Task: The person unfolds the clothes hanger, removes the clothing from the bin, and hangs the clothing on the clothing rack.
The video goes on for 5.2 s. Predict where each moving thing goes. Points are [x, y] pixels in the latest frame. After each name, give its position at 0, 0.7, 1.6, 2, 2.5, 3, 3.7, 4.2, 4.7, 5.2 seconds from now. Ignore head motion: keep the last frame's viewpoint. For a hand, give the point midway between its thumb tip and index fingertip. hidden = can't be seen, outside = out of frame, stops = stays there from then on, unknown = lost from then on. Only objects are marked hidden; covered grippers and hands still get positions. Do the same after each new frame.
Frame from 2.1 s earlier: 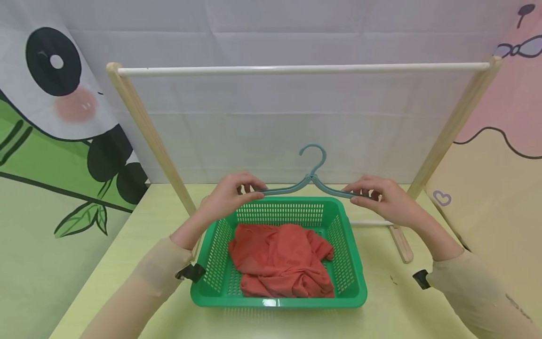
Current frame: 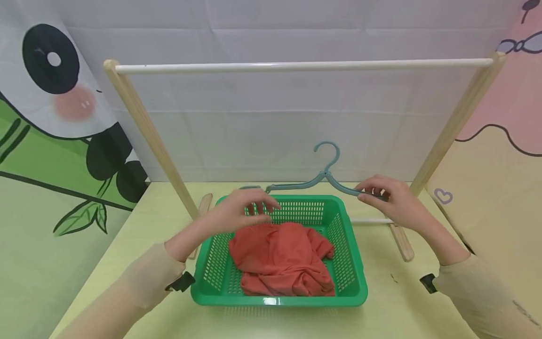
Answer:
teal plastic folding hanger: [326, 172] [332, 175] [344, 163] [344, 164] [343, 165] [343, 165] [350, 162] [352, 170] [353, 172] [348, 172]
red T-shirt: [282, 259] [286, 260] [262, 233] [264, 250] [268, 258] [268, 257] [270, 250] [264, 242] [262, 256] [265, 254]
left hand: [269, 215] [284, 271] [249, 190] [246, 209] [258, 252] [263, 249] [263, 227] [254, 187] [248, 216] [240, 254]
right hand: [350, 196] [356, 198] [366, 190] [365, 192] [364, 193] [366, 192] [370, 191] [373, 200] [373, 201] [368, 202]

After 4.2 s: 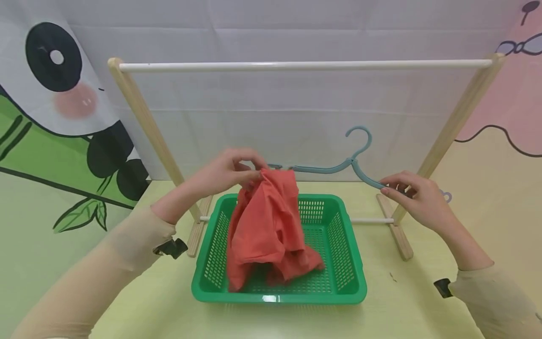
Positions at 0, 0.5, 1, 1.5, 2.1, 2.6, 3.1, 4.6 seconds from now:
red T-shirt: [269, 231] [267, 245] [270, 244] [272, 245] [274, 224] [266, 243] [265, 249] [244, 187]
left hand: [259, 178] [253, 208] [245, 245] [264, 235] [263, 163] [249, 197] [248, 213] [235, 91]

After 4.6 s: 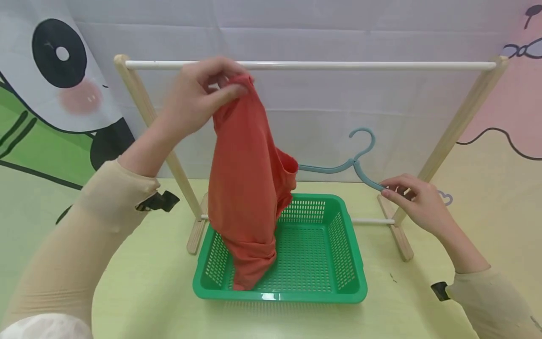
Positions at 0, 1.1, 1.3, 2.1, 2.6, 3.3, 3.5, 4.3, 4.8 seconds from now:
teal plastic folding hanger: [355, 161] [351, 165] [351, 165] [347, 169] [339, 170] [327, 175] [326, 173] [315, 174] [316, 174]
red T-shirt: [249, 184] [252, 232] [252, 232] [252, 233] [253, 233] [254, 233] [254, 232] [255, 228] [259, 227]
left hand: [241, 88] [229, 182] [229, 181] [229, 178] [239, 180] [254, 182] [257, 178] [269, 172] [276, 174]
right hand: [373, 190] [369, 194] [369, 194] [366, 197] [359, 198] [348, 200] [346, 199] [337, 199] [339, 199]

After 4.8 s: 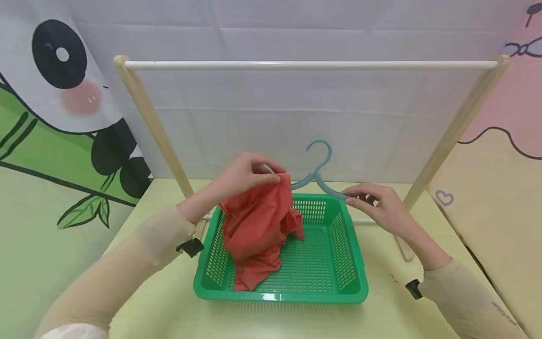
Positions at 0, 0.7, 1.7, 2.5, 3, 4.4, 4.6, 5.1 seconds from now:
teal plastic folding hanger: [315, 174] [310, 180] [308, 175] [304, 169] [291, 155] [257, 126] [243, 125] [235, 134]
red T-shirt: [258, 227] [261, 228] [261, 229] [259, 225] [255, 218] [251, 208] [251, 207] [259, 206]
left hand: [275, 175] [273, 178] [284, 186] [284, 180] [273, 166] [241, 141] [231, 141] [222, 149]
right hand: [338, 199] [334, 202] [333, 196] [329, 191] [336, 179] [289, 217] [300, 211] [323, 197]

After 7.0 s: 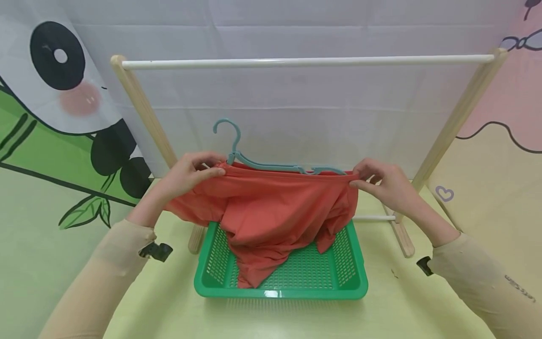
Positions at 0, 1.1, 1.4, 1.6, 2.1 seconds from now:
teal plastic folding hanger: [235, 153] [243, 155] [242, 155] [244, 156] [247, 154]
right hand: [344, 182] [345, 185] [343, 186] [339, 185] [334, 173]

